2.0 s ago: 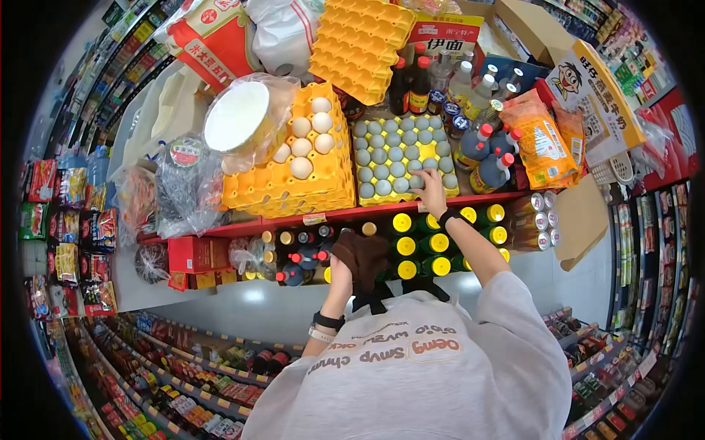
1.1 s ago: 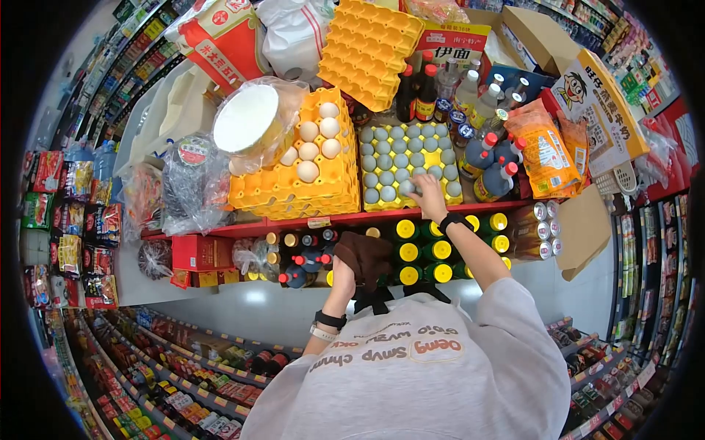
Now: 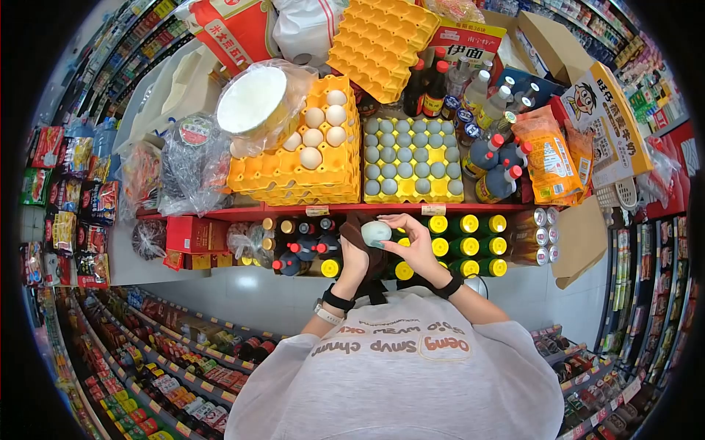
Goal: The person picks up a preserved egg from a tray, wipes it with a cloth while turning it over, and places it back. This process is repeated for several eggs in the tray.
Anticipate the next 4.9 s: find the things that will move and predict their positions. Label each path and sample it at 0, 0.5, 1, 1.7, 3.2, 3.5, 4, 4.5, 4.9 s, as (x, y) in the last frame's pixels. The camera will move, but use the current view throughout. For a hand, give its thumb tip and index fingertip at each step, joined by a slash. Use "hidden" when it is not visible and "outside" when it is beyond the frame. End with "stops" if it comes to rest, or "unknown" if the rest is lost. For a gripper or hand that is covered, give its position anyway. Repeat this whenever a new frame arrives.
dark brown cloth: (359, 238) (364, 236) (371, 232) (363, 231) (361, 231) (359, 235) (366, 244) (361, 246) (351, 249)
grey-green preserved egg: (376, 233) (389, 223) (388, 227) (382, 228) (381, 226) (380, 230) (384, 232) (384, 224) (408, 177)
left hand: (350, 217)/(371, 222) (357, 220)/(369, 211) (367, 220)/(378, 211) (358, 214)/(377, 213) (366, 228)/(363, 215) (349, 221)/(361, 217) (360, 216)/(381, 213) (346, 222)/(359, 226) (332, 226)/(347, 228)
right hand: (381, 245)/(389, 230) (396, 222)/(392, 207) (389, 240)/(387, 205) (388, 241)/(390, 220) (386, 239)/(385, 216) (386, 244)/(390, 224) (383, 248)/(383, 216) (386, 235)/(382, 205) (407, 187)/(407, 171)

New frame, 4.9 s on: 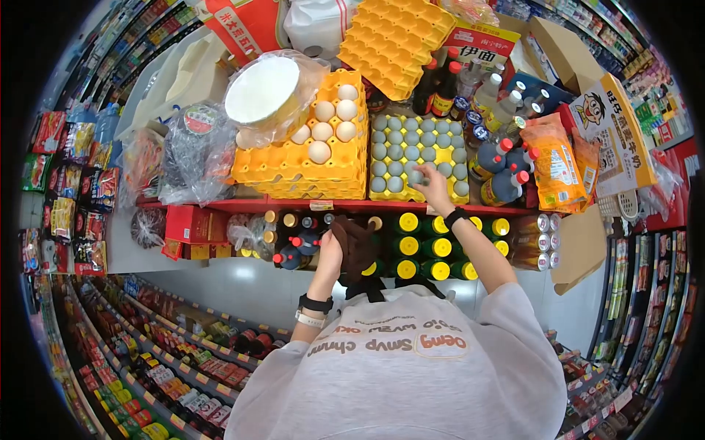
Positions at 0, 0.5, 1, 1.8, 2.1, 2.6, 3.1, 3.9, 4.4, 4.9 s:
dark brown cloth: (356, 246) (354, 246) (366, 240) (382, 227) (381, 226) (388, 233) (379, 229) (384, 225) (375, 230) (378, 238)
grey-green preserved egg: (462, 188) (462, 188) (462, 187) (410, 234) (409, 235) (413, 229) (400, 227) (403, 230) (397, 238) (402, 234)
left hand: (338, 222)/(353, 225) (333, 224)/(348, 224) (352, 218)/(374, 217) (381, 215)/(396, 209) (382, 218)/(397, 215) (397, 227)/(402, 214) (371, 212)/(389, 205) (387, 223)/(396, 214) (378, 224)/(389, 221) (376, 218)/(390, 218)
right hand: (413, 186)/(414, 170) (415, 192)/(414, 175) (456, 189)/(471, 178) (404, 248)/(413, 227) (402, 247)/(413, 230) (409, 241)/(417, 220) (397, 243)/(406, 215) (393, 249)/(397, 211) (397, 254)/(398, 228) (404, 248)/(402, 222)

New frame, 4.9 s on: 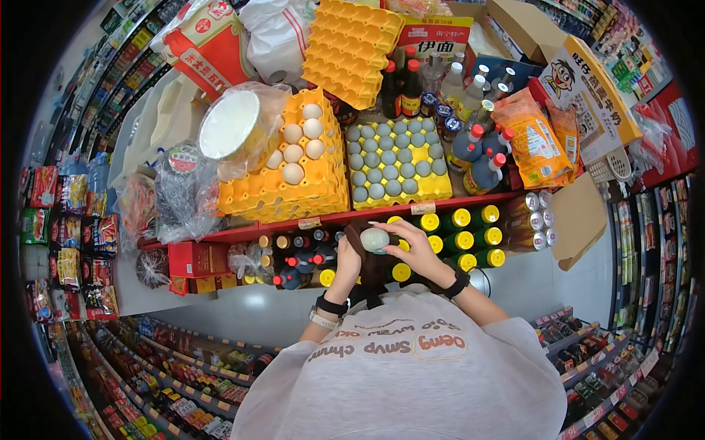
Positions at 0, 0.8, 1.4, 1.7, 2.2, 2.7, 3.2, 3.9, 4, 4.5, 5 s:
grey-green preserved egg: (373, 239) (417, 207) (427, 184) stops
grey-green preserved egg: (438, 166) (438, 166) (438, 166) (438, 166) (439, 165) (404, 197) (379, 228) (378, 225) (379, 223) (386, 231) (368, 231)
left hand: (356, 227)/(370, 225) (347, 235)/(363, 236) (340, 242)/(352, 239) (337, 244)/(348, 241) (338, 243)/(347, 239) (356, 237)/(365, 231) (361, 226)/(372, 217) (363, 228)/(373, 219) (364, 228)/(373, 219) (364, 231)/(373, 220) (352, 220)/(364, 217)
right hand: (385, 252)/(378, 226) (414, 214)/(419, 196) (425, 189)/(432, 179) (430, 185)/(435, 176) (437, 173)/(444, 159) (405, 208)/(410, 194) (377, 244)/(376, 216) (381, 239)/(371, 213) (380, 237)/(371, 211) (385, 242)/(372, 209) (377, 244)/(373, 221)

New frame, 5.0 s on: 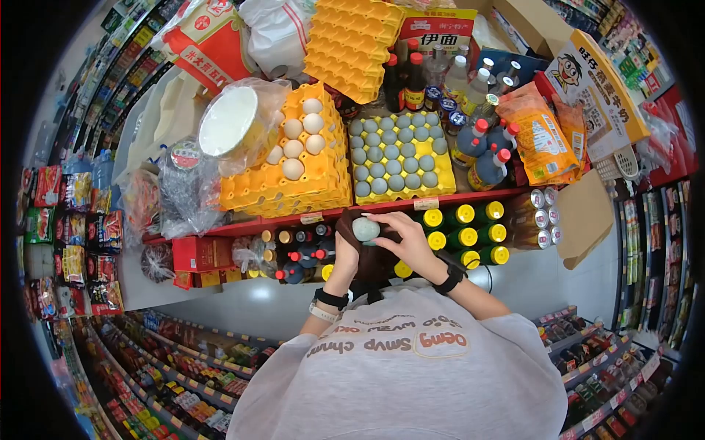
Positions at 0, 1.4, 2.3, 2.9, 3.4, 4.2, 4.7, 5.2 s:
dark brown cloth: (361, 246) (351, 233) (367, 243) (351, 242) (352, 239) (352, 240) (356, 237) (360, 234)
grey-green preserved egg: (366, 229) (366, 234) (377, 230) (423, 146) stops
grey-green preserved egg: (426, 163) (426, 163) (426, 163) (426, 163) (426, 163) (427, 162) (406, 167) (376, 236)
left hand: (352, 216)/(364, 213) (350, 221)/(359, 216) (364, 232)/(361, 219) (326, 227)/(333, 220) (327, 226)/(334, 221) (331, 225)/(337, 219) (346, 233)/(353, 223) (356, 225)/(368, 219)
right hand: (376, 241)/(373, 218) (375, 248)/(373, 230) (378, 244)/(372, 214) (421, 151)/(427, 140) (422, 151)/(420, 137) (426, 170)/(431, 158) (413, 170)/(414, 164) (376, 249)/(390, 236)

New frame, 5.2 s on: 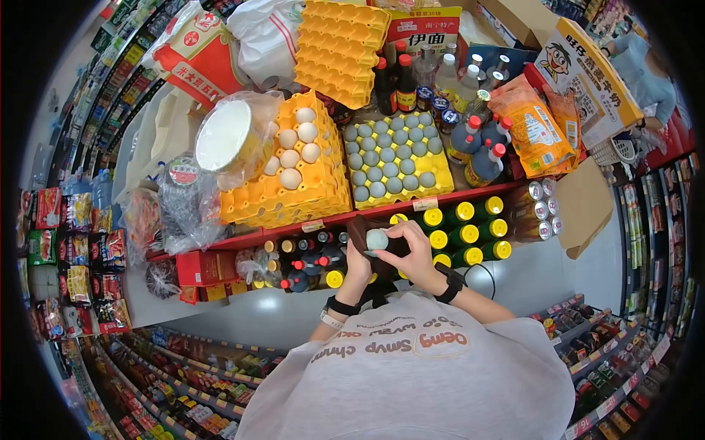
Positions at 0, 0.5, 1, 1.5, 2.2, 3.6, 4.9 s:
dark brown cloth: (361, 239) (358, 239) (364, 250) (355, 239) (363, 229) (364, 244) (339, 244)
grey-green preserved egg: (377, 240) (367, 249) (381, 229) (368, 236) (380, 237) (390, 201) hidden
left hand: (356, 230)/(368, 223) (349, 236)/(362, 226) (366, 237)/(376, 223) (347, 228)/(360, 218) (366, 234)/(363, 218) (335, 230)/(346, 221) (321, 241)/(333, 229)
right hand: (377, 253)/(390, 239) (369, 266)/(366, 236) (385, 247)/(380, 211) (378, 246)/(372, 211) (386, 247)/(375, 212) (397, 211)/(388, 188) (408, 170)/(415, 155)

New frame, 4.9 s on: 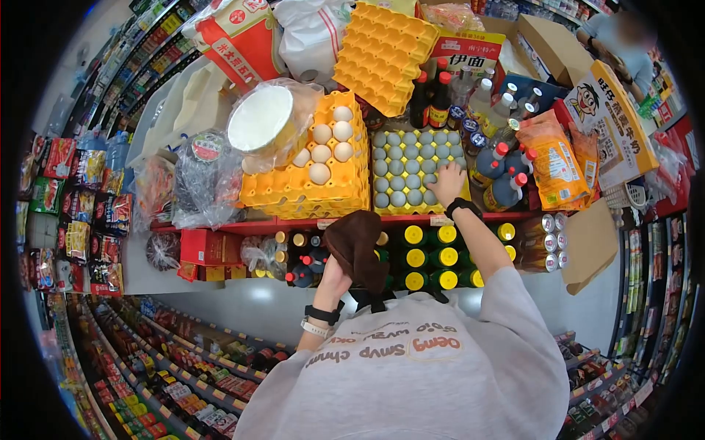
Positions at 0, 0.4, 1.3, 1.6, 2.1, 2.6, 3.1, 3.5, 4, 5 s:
dark brown cloth: (357, 245) (360, 246) (388, 246) (390, 263) (390, 257) (386, 260) (384, 256) (379, 255) (376, 264) (356, 257)
grey-green preserved egg: (428, 180) (430, 180) (407, 247) (403, 249) (410, 248) (405, 248) (402, 249) (397, 249) (391, 248) (426, 179)
left hand: (340, 240)/(353, 230) (342, 237)/(356, 229) (385, 237)/(401, 237) (380, 237)/(395, 237) (390, 243)/(399, 235) (384, 244)/(394, 239) (380, 243)/(388, 234) (374, 237)/(382, 235) (355, 234)/(370, 243) (322, 238)/(337, 237)
right hand: (430, 185)/(440, 171) (429, 186)/(434, 175) (403, 261)/(412, 247) (402, 262)/(407, 244) (401, 262)/(399, 227) (405, 262)/(401, 233) (400, 259)/(395, 241) (394, 263)/(402, 230) (394, 263)/(384, 232) (431, 185)/(430, 174)

